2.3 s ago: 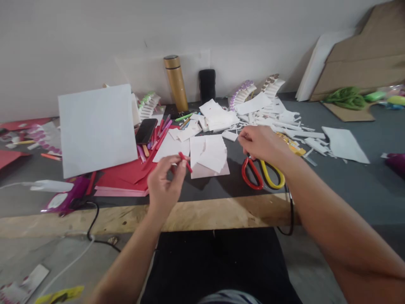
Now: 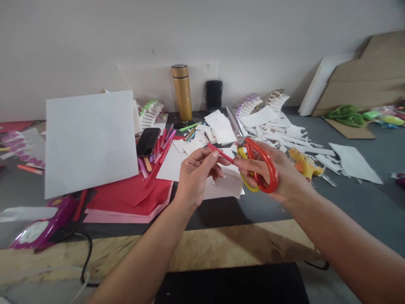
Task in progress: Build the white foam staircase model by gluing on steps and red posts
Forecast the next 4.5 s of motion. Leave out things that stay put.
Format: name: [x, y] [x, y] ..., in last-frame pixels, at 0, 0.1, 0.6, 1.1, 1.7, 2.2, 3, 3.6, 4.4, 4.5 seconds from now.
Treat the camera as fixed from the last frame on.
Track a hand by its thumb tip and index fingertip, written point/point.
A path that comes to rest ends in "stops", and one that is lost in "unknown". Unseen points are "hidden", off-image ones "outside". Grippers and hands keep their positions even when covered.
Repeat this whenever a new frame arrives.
red and yellow handled scissors: [251, 154] [252, 153] [253, 155] [292, 154] [257, 166] [252, 166] [235, 149] [236, 151] [265, 171] [262, 172]
short red post: [221, 154] [221, 154] [227, 162] [240, 157] [217, 141] [219, 143] [205, 147] [207, 148] [199, 149] [201, 150]
left hand: [219, 151]/[216, 158] [219, 151]/[216, 158] [229, 166]/[232, 159] [237, 162]/[238, 168] [218, 144]/[218, 153] [218, 149]/[221, 155] [206, 148]/[205, 157] [208, 151]/[206, 159] [204, 144]/[204, 145] [204, 148]/[204, 148]
right hand: [233, 160]/[244, 151] [233, 160]/[244, 151] [239, 167]/[241, 149] [270, 159]/[262, 145] [241, 183]/[238, 159] [236, 184]/[235, 158] [214, 156]/[221, 159] [217, 157]/[223, 160] [252, 164]/[265, 170] [257, 168]/[265, 171]

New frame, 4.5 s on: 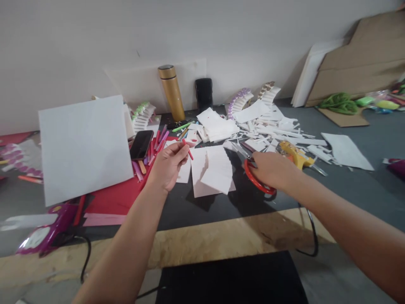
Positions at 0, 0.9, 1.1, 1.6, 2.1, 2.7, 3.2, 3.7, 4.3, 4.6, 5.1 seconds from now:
red and yellow handled scissors: [252, 167] [240, 185] [240, 185] [240, 185] [240, 185] [247, 174] [272, 159] [250, 157] [241, 168] stops
short red post: [189, 150] [206, 187] [208, 188] [213, 188] [215, 189] [210, 184] [206, 148] [201, 138] [213, 152] stops
left hand: [192, 148]/[192, 147] [209, 191]/[212, 195] [211, 191]/[215, 194] [213, 192]/[220, 194] [214, 194]/[219, 198] [214, 181]/[217, 175] [209, 146]/[210, 148] [208, 141]/[210, 144] [212, 157]/[217, 161] [214, 157]/[217, 165] [214, 158]/[216, 167]
right hand: [247, 163]/[256, 166] [232, 187]/[221, 168] [231, 185]/[219, 168] [231, 184]/[220, 169] [231, 185]/[220, 169] [255, 180]/[257, 171] [260, 165]/[259, 156] [234, 168]/[235, 145] [231, 188]/[227, 154] [231, 190]/[227, 156] [231, 192]/[227, 157]

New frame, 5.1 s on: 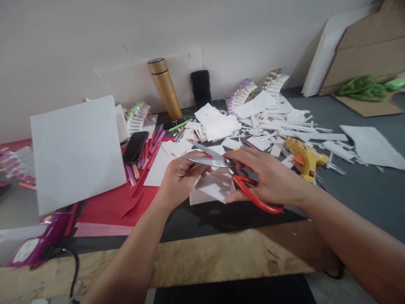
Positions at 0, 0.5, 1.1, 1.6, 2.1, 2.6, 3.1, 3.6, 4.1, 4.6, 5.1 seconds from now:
red and yellow handled scissors: [239, 174] [239, 176] [250, 161] [256, 154] [255, 155] [254, 150] [261, 187] [263, 186] [268, 195] stops
short red post: [208, 157] [208, 157] [190, 147] [180, 158] [178, 162] [162, 159] [170, 153] [181, 150] [193, 147] [197, 149] [194, 146]
white foam staircase model: [211, 181] [211, 181] [211, 181] [211, 181] [214, 171] [196, 164] [196, 154] [210, 155] [212, 154] stops
left hand: [207, 163]/[209, 174] [205, 162]/[207, 173] [197, 151]/[199, 158] [191, 163]/[182, 168] [196, 168]/[182, 167] [182, 165]/[166, 163] [182, 158]/[171, 157] [192, 157]/[182, 155] [192, 153]/[193, 154] [197, 156]/[199, 155] [196, 155]/[197, 154]
right hand: [228, 204]/[224, 161] [226, 189]/[223, 162] [229, 168]/[230, 158] [239, 146]/[240, 152] [238, 152]/[237, 151] [236, 144]/[238, 150] [255, 183]/[265, 182] [270, 180]/[267, 182] [252, 178]/[259, 172] [234, 168]/[232, 149] [234, 161]/[229, 151]

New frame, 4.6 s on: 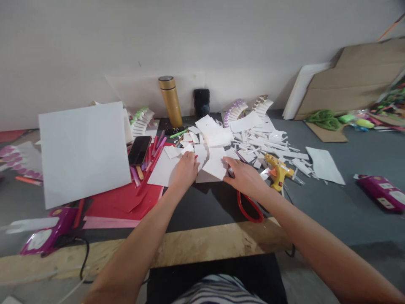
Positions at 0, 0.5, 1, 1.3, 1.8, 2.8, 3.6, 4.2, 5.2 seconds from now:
short red post: [196, 157] [194, 155] [193, 159] [192, 162] [205, 175] hidden hidden hidden [211, 174]
left hand: [196, 163]/[197, 162] [195, 162]/[196, 161] [188, 157]/[189, 166] [193, 164]/[194, 160] [207, 177]/[209, 177] [208, 174]/[214, 174] stops
right hand: [225, 176]/[225, 160] [225, 170]/[222, 161] [225, 172]/[223, 154] [224, 174]/[223, 157] [223, 173]/[221, 159] [223, 173]/[221, 162] [223, 173]/[217, 163] [223, 175]/[214, 168] [223, 173]/[214, 166]

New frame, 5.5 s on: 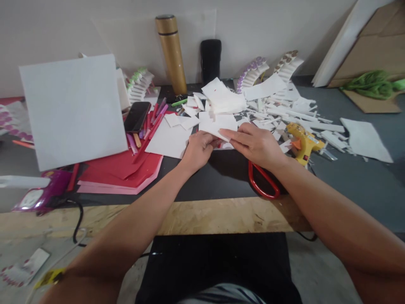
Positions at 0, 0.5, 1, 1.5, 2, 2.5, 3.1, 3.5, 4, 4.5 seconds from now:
short red post: [218, 143] hidden hidden hidden [207, 135] [214, 122] [211, 125] [212, 141] [215, 146] hidden
white foam staircase model: [218, 127] [219, 128] [217, 128] [216, 129] [210, 129] [220, 121] [216, 122] [214, 132] [218, 131] [218, 130]
left hand: [215, 143]/[221, 146] [214, 143]/[221, 145] [218, 143]/[222, 143] [217, 152]/[213, 136] [202, 147]/[208, 138] [210, 136]/[209, 129] [210, 139]/[210, 136] [202, 144]/[211, 143] [214, 145]/[218, 146] [218, 146]/[223, 144]
right hand: [233, 139]/[221, 132] [233, 139]/[222, 131] [232, 140]/[222, 130] [233, 136]/[226, 126] [226, 137]/[219, 127] [238, 122]/[234, 109] [238, 125]/[233, 113] [236, 138]/[226, 130] stops

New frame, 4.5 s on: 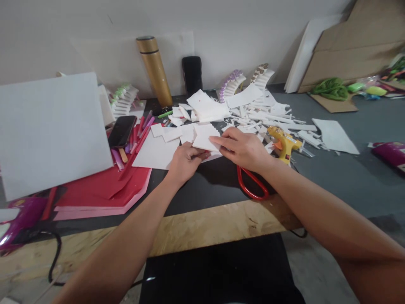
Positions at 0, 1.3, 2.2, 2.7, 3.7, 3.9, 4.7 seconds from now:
left hand: [206, 154]/[211, 152] [205, 154]/[213, 152] [208, 154]/[210, 152] [206, 153]/[211, 151] [208, 154]/[210, 153] [208, 156]/[208, 154] [210, 162]/[212, 162]

